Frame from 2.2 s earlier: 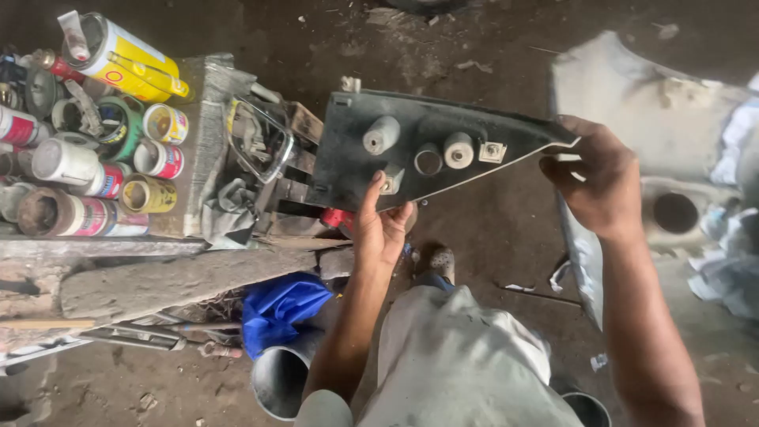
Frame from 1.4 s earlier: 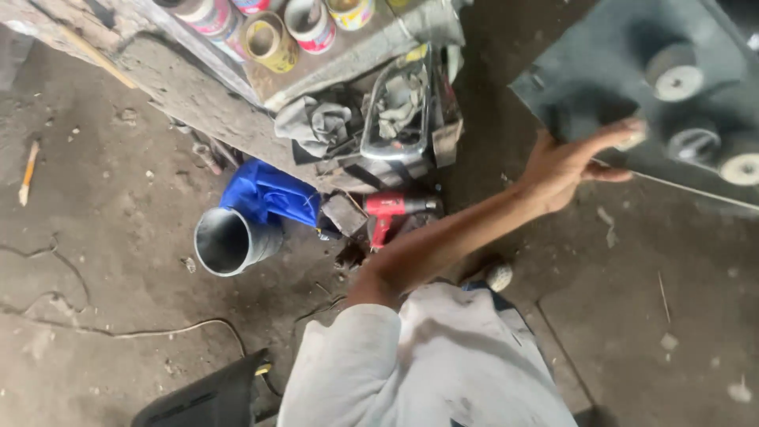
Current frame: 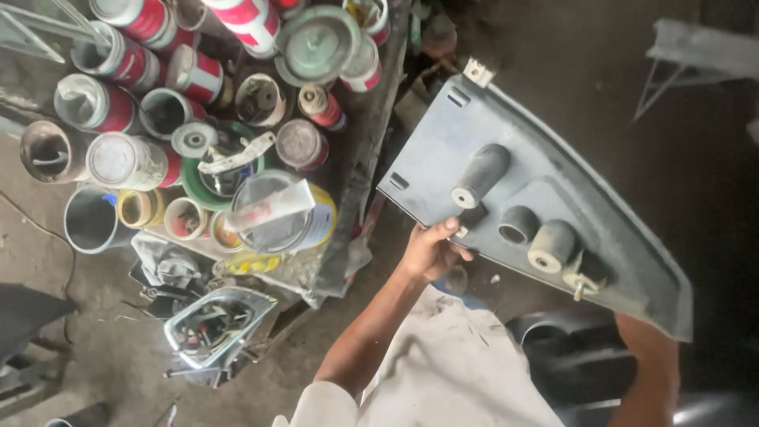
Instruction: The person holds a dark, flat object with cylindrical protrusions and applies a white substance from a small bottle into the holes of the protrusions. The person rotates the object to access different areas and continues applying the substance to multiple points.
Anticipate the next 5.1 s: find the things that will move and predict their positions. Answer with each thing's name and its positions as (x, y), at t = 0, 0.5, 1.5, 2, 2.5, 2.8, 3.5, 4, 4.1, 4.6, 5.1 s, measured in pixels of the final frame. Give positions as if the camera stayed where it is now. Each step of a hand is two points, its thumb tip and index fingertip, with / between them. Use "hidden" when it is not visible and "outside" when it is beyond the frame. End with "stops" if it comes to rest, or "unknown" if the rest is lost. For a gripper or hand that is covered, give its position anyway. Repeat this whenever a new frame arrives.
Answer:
dark triangular plastic car panel with cylindrical posts: (522, 196) (544, 23) (460, 8) (440, 5) outside outside outside outside outside outside outside
left hand: (451, 221)/(460, 211) (497, 53)/(500, 55) (497, 7)/(484, 20) (474, 17)/(461, 24) outside outside outside outside outside outside outside
right hand: (611, 288)/(625, 274) (680, 6)/outside outside outside outside outside outside outside outside outside outside

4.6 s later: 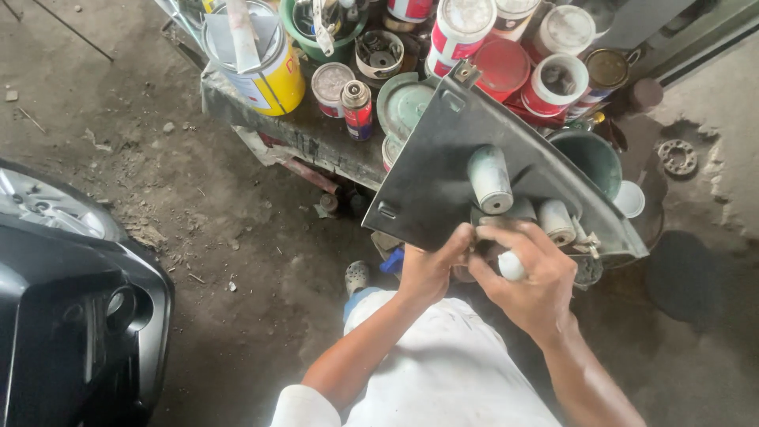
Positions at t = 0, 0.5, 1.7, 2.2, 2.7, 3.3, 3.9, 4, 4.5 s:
left hand: (466, 233)/(463, 218) (442, 237)/(461, 235) (460, 247)/(467, 234) stops
right hand: (474, 251)/(485, 223) (478, 254)/(486, 232) (475, 260)/(484, 235) (485, 263)/(485, 235) (485, 259)/(485, 231) stops

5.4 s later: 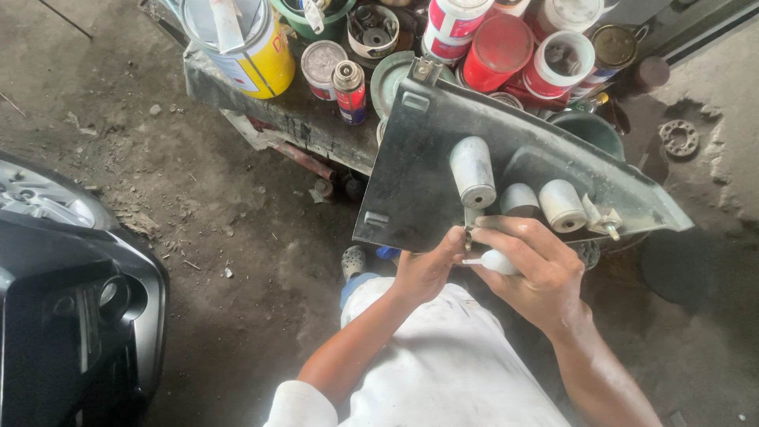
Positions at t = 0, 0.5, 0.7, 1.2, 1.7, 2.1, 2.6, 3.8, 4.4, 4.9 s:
dark triangular plastic car panel with cylindrical posts: (496, 173) (490, 173) (484, 173) (497, 193) (500, 193) (499, 193) (501, 194) (495, 186) (509, 190) (468, 134)
small white glue bottle with nozzle: (497, 261) (588, 280) (709, 215) (630, 180) (571, 202) (550, 207) (546, 208) (563, 223) (679, 188) (728, 226)
left hand: (454, 233)/(459, 221) (445, 232)/(454, 211) (437, 233)/(443, 205) (432, 240)/(447, 217) (432, 242)/(440, 210) (433, 240)/(443, 209) (439, 240)/(456, 213) (433, 238)/(448, 212) (435, 232)/(448, 204) (412, 203)/(418, 169)
right hand: (473, 255)/(481, 229) (536, 279)/(567, 247) (743, 215)/(693, 199) (614, 206)/(602, 145) (564, 228)/(548, 181) (546, 236)/(534, 187) (543, 236)/(533, 192) (563, 250)/(550, 205) (644, 212)/(640, 175) (694, 237)/(720, 227)

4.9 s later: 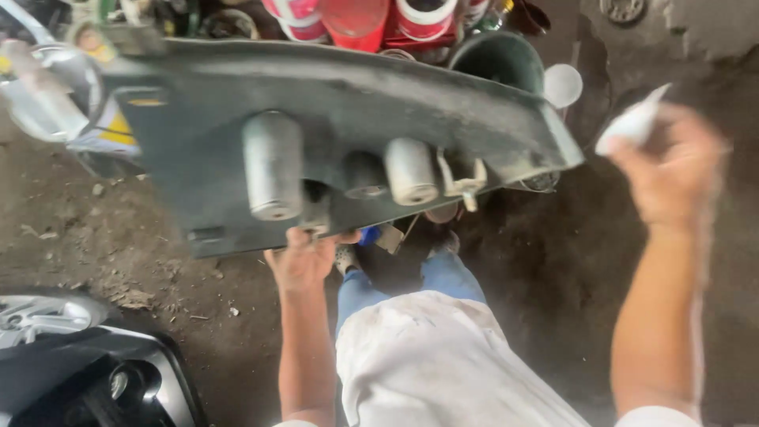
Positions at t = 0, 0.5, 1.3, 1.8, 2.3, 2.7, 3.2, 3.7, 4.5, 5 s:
dark triangular plastic car panel with cylindrical posts: (326, 136) (328, 138) (347, 141) (311, 155) (391, 136) (365, 140) (353, 143) (360, 150) (361, 154) (363, 159)
small white glue bottle with nozzle: (631, 125) (551, 146) (494, 162) (494, 162) (494, 162) (494, 162) (494, 162) (494, 162) (494, 162) hidden
left hand: (296, 232)/(293, 192) (305, 232)/(320, 205) (366, 217)/(338, 212) (300, 239)/(325, 220) (362, 216)/(358, 185) (338, 221)/(340, 188) (325, 226)/(333, 194) (332, 232)/(339, 198) (330, 236)/(340, 206) (328, 242)/(343, 213)
right hand: (606, 145)/(628, 125) (497, 167)/(507, 156) (535, 179)/(537, 173) (551, 167)/(553, 165) (512, 149)/(511, 133) (319, 227)/(323, 198) (294, 242)/(302, 213) (293, 240)/(298, 215) (302, 260)/(303, 233) (313, 261)/(318, 234)

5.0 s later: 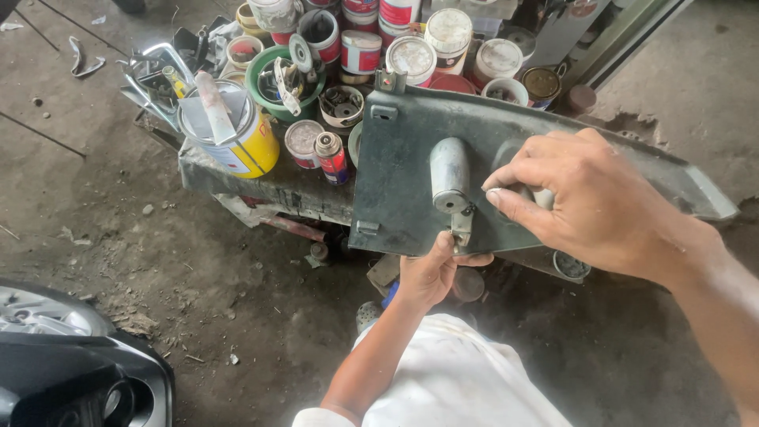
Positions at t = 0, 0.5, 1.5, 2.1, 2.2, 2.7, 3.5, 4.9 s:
dark triangular plastic car panel with cylindrical posts: (491, 173) (495, 175) (491, 176) (490, 177) (490, 177) (491, 182) (512, 176) (501, 177)
right hand: (497, 204)/(495, 192) (498, 209)/(497, 196) (494, 221)/(487, 203) (502, 236)/(488, 222) (504, 238)/(489, 219) (510, 248)/(493, 221) (717, 292)/(724, 281) (679, 181)/(698, 151)

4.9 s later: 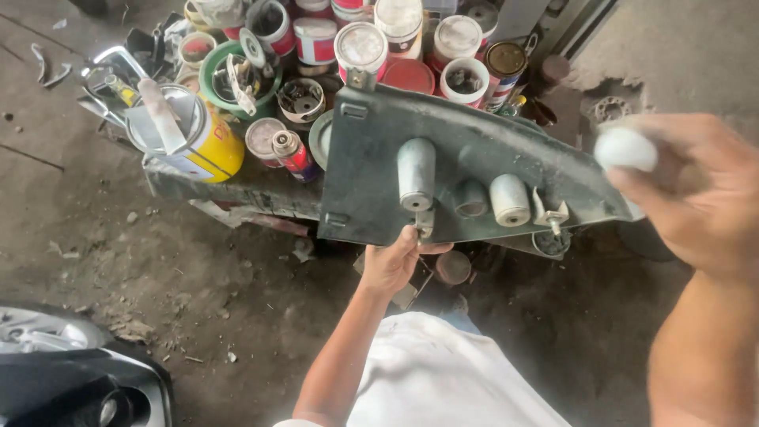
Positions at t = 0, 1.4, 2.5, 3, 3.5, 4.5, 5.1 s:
small white glue bottle with nozzle: (625, 151) (459, 190) (469, 192) (465, 196) (472, 202) (478, 201) (472, 199)
right hand: (613, 170)/(629, 137) (505, 203)/(458, 176) (512, 208)/(471, 181) (507, 211)/(468, 183) (525, 215)/(476, 189) (519, 216)/(483, 187) (513, 215)/(478, 188)

